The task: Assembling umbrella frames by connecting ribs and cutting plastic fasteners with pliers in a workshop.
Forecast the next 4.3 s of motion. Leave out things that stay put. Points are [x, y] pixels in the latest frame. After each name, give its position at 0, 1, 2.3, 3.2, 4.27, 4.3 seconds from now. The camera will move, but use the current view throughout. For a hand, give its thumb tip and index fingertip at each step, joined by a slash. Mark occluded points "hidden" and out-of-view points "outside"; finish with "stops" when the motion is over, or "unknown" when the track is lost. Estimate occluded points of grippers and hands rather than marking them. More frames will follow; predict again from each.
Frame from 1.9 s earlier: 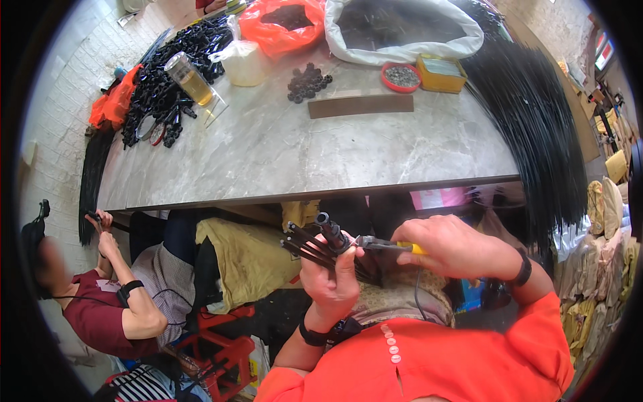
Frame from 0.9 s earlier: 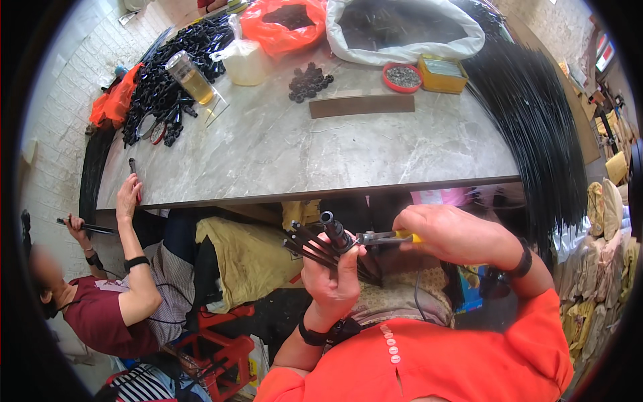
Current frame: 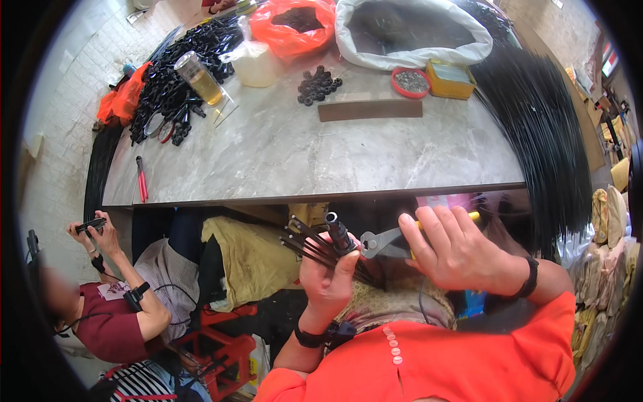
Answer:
yellow-handled cutting pliers: [406, 237] [424, 227] [419, 265] [422, 251] [410, 262] [410, 261]
black umbrella rib assembly with hub: [334, 249] [340, 233] [367, 239] [369, 232] [368, 225] [369, 225]
left hand: [354, 252]/[340, 238] [348, 242]/[340, 220] [382, 248]/[374, 225] [384, 239]/[374, 218] [379, 232]/[374, 210] [380, 232]/[375, 210]
right hand: [417, 252]/[412, 217] [434, 240]/[426, 208] [424, 311]/[427, 294] [446, 271]/[438, 229] [421, 310]/[395, 298] [420, 313]/[396, 301]

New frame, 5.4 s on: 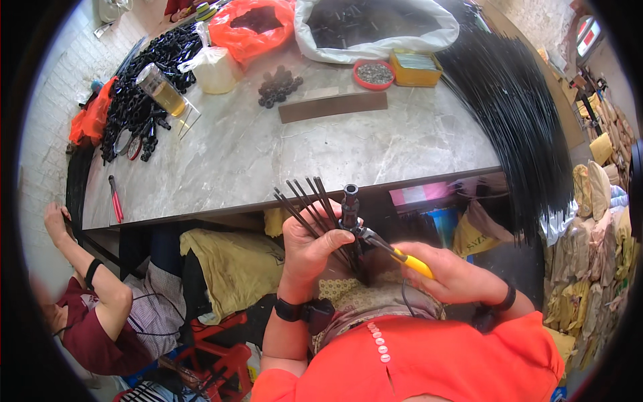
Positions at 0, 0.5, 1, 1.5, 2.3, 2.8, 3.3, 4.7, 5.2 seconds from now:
yellow-handled cutting pliers: [397, 255] [399, 263] [395, 262] [385, 262] [396, 242] [393, 244] [398, 236] [402, 227] [394, 223]
right hand: [410, 277]/[395, 244] [412, 285]/[391, 271] [408, 283]/[382, 277] [394, 286]/[373, 271] [396, 265]/[391, 248] [394, 264]/[387, 233] [401, 254]/[393, 216] [413, 232]/[405, 214] [399, 237]/[386, 206]

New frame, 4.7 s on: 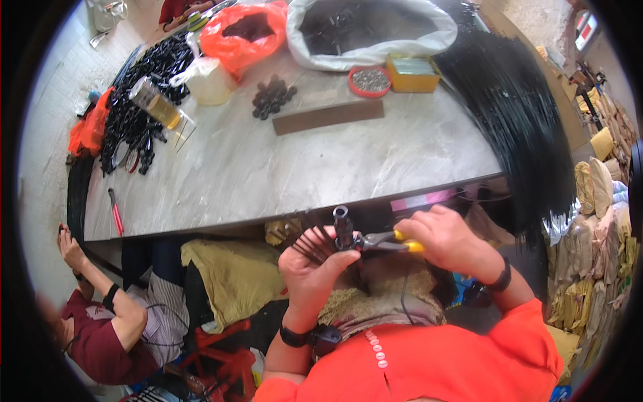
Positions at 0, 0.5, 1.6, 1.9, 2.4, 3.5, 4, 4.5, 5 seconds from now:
yellow-handled cutting pliers: [399, 241] [390, 236] [393, 243] [393, 240] [391, 185] [406, 140] stops
black umbrella rib assembly with hub: [336, 246] [323, 242] [328, 251] [329, 247] [313, 235] [302, 244] [310, 250] [314, 257] [310, 260]
left hand: [353, 252]/[340, 233] [340, 248]/[333, 230] [347, 255]/[336, 237] [347, 252]/[336, 236] [329, 241]/[321, 224] [321, 253]/[308, 231] [326, 259]/[313, 236] [327, 263]/[313, 242] [327, 266]/[312, 246]
right hand: [410, 245]/[401, 229] [396, 252]/[382, 221] [404, 256]/[391, 226] [403, 252]/[397, 229] [392, 210]/[398, 182] [382, 85]/[377, 82] [386, 85]/[380, 92] [385, 186]/[382, 185] [370, 224]/[360, 219]

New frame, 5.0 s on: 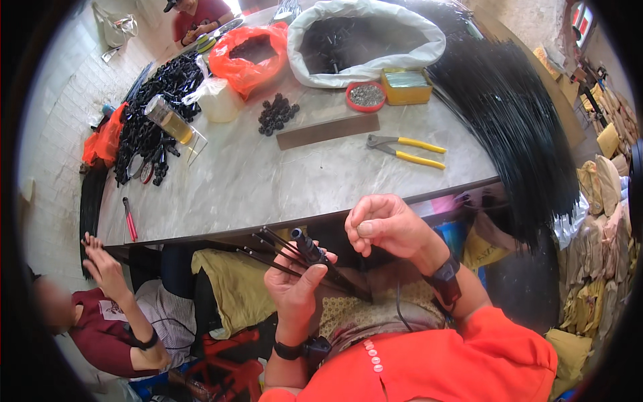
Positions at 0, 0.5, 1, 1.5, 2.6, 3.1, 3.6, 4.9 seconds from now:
small metal fastener: [357, 230] [337, 251] [324, 251] [323, 253] [323, 255] [324, 257] [323, 255] hidden
left hand: [325, 266]/[312, 247] [323, 267]/[309, 245] [320, 267]/[305, 246] [320, 267]/[303, 246] [322, 266]/[302, 244] [322, 268]/[303, 242] [325, 268]/[305, 242] [306, 261]/[303, 242]
right hand: [364, 226]/[354, 221] [343, 245]/[341, 242] [334, 253]/[329, 249] [331, 252]/[326, 249] [327, 253]/[329, 252] [330, 257]/[331, 252] [327, 256]/[332, 250] [389, 168]/[400, 148]

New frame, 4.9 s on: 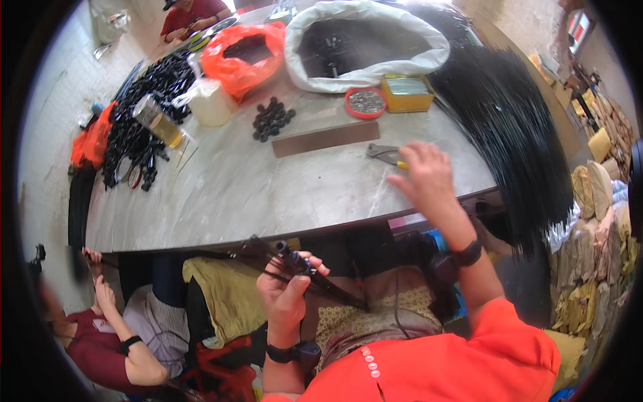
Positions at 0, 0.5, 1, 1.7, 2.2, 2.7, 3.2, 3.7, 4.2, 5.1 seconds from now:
yellow-handled cutting pliers: [404, 159] [382, 249] [363, 278] [370, 284] [379, 284] [377, 277] [381, 267] [372, 270] [373, 273] [407, 202]
black umbrella rib assembly with hub: [298, 270] [296, 261] [303, 260] [315, 262] [319, 265] [318, 259] [316, 259] [311, 253] [305, 256] [309, 274]
left hand: [308, 275]/[303, 255] [304, 266]/[304, 246] [314, 264]/[312, 246] [326, 266]/[325, 252] [329, 270]/[325, 252] [326, 263]/[324, 246] [326, 264]/[327, 250] [320, 258]/[319, 245] [316, 259]/[316, 244] [338, 281]/[323, 257]
right hand: [391, 177]/[403, 157] [387, 263]/[389, 260] [372, 291]/[381, 284] [379, 297]/[376, 287] [382, 294]/[385, 290] [380, 285]/[383, 285] [389, 279]/[402, 274] [374, 283]/[386, 283] [373, 284]/[387, 285] [396, 212]/[413, 206]

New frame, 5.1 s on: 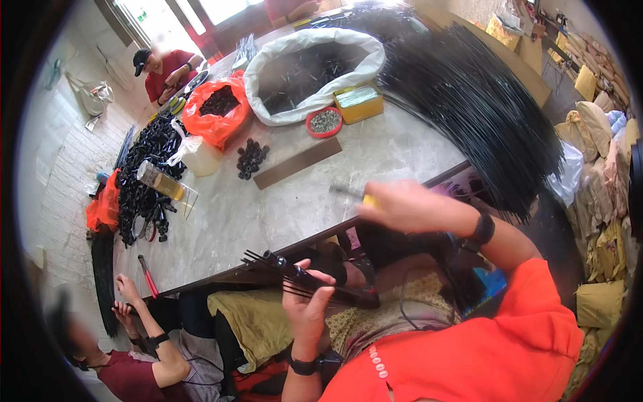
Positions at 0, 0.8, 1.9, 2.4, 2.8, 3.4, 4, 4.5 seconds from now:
yellow-handled cutting pliers: [369, 199] [389, 142] stops
black umbrella rib assembly with hub: [299, 279] [251, 288] [372, 264] [355, 258] [337, 257] [333, 269] [329, 278] [333, 277]
left hand: [324, 281]/[309, 263] [252, 275]/[254, 276] [388, 302]/[378, 274] [322, 270]/[321, 258] [310, 241]/[320, 220] [300, 232]/[307, 218] [295, 238]/[299, 238] [305, 258]/[296, 251]
right hand: [361, 210]/[381, 201] [383, 313]/[385, 306] [343, 269]/[340, 288] [330, 273]/[332, 289] [321, 277]/[320, 264] [324, 228]/[316, 228] [315, 244]/[310, 245] [327, 253]/[330, 247]

